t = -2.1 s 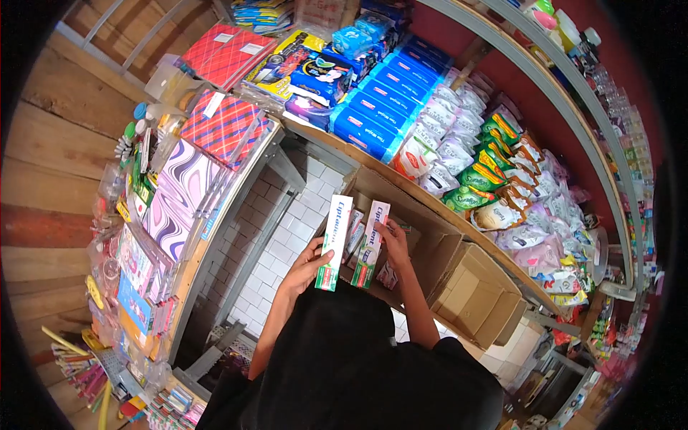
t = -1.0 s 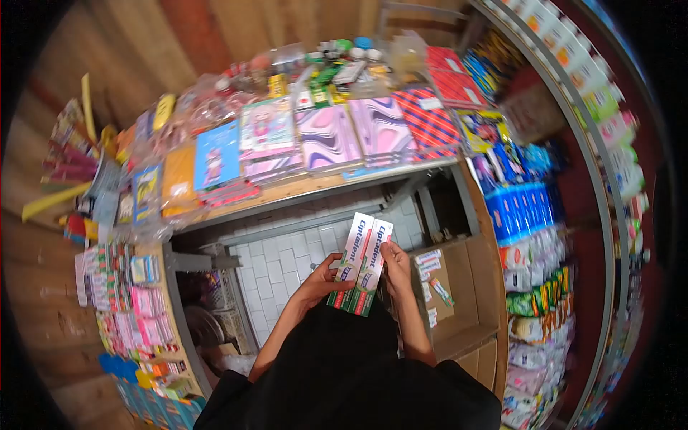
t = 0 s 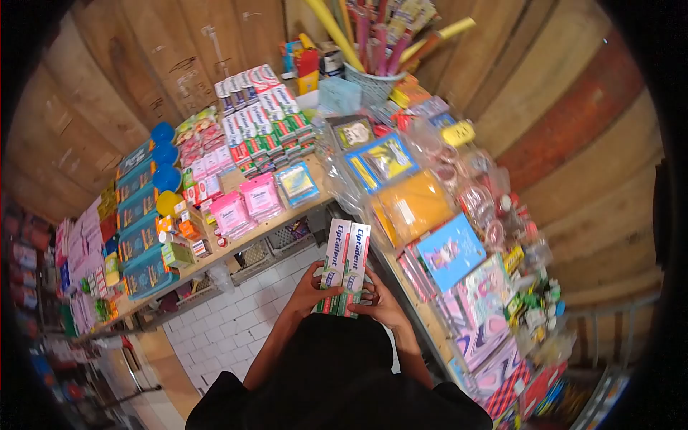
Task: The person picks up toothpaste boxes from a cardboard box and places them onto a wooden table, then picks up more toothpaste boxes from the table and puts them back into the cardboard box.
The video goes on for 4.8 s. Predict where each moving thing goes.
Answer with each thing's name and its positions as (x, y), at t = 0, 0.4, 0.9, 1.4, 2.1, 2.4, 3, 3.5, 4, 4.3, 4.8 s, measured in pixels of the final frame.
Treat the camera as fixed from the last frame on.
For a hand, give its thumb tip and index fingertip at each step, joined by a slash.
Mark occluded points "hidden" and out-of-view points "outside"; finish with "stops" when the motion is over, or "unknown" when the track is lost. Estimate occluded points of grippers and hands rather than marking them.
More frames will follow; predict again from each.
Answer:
Ciptadent toothpaste box: (333, 266) (290, 231) (256, 180) (256, 163) (242, 155) (243, 154) (251, 149) (248, 136) (242, 124) stops
Ciptadent toothpaste box: (355, 270) (314, 223) (281, 174) (274, 151) (264, 125) stops
left hand: (342, 290)/(332, 264) (306, 248)/(290, 232) (267, 190)/(254, 179) (262, 170)/(253, 160) (247, 161)/(240, 152) (247, 158)/(241, 151) (253, 160)/(252, 156) (243, 164)/(250, 159) (238, 163)/(244, 157) (239, 165)/(246, 158) (254, 191)/(267, 191)
right hand: (351, 309)/(363, 266) (325, 252)/(320, 218) (284, 190)/(285, 166) (279, 178)/(271, 147) (273, 148)/(265, 128) (272, 145)/(262, 127) (257, 178)/(248, 144) (259, 166)/(251, 143) (250, 152)/(246, 133) (251, 153)/(246, 133) (266, 180)/(268, 176)

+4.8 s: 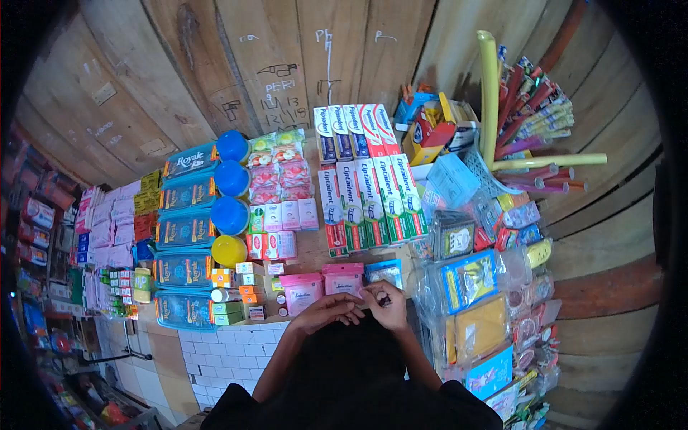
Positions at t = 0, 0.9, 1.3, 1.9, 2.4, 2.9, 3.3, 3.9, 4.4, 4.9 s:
left hand: (350, 305)/(362, 304) (348, 373)/(337, 367) (354, 385)/(344, 381) (324, 381)/(320, 373) (336, 400)/(334, 394) (369, 418)/(370, 413) outside outside outside outside
right hand: (365, 293)/(369, 290) (362, 381)/(361, 386) (359, 395)/(350, 399) (323, 420)/(315, 418) outside outside outside outside outside outside

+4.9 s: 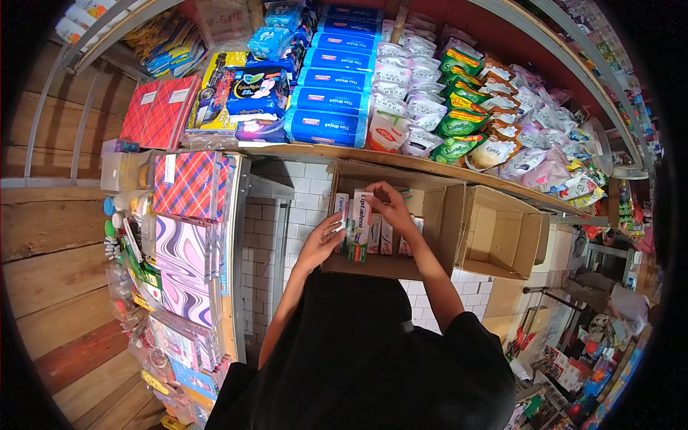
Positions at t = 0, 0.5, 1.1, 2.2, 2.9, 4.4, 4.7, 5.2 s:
Ciptadent toothpaste box: (360, 226) (331, 232) (314, 244) (317, 237) (317, 243) (319, 414) outside outside
Ciptadent toothpaste box: (340, 215) (340, 215) (340, 215) (365, 219) (352, 247) (319, 404) outside outside
left hand: (345, 232)/(342, 216) (332, 238)/(324, 220) (315, 249)/(308, 233) (318, 244)/(313, 225) (324, 256)/(315, 229) (332, 418)/(313, 411) outside outside
right hand: (368, 198)/(368, 191) (352, 185)/(348, 186) (348, 211)/(349, 190) (368, 216)/(375, 202) (361, 216)/(357, 210) (328, 414)/(302, 398) outside/(304, 428) outside

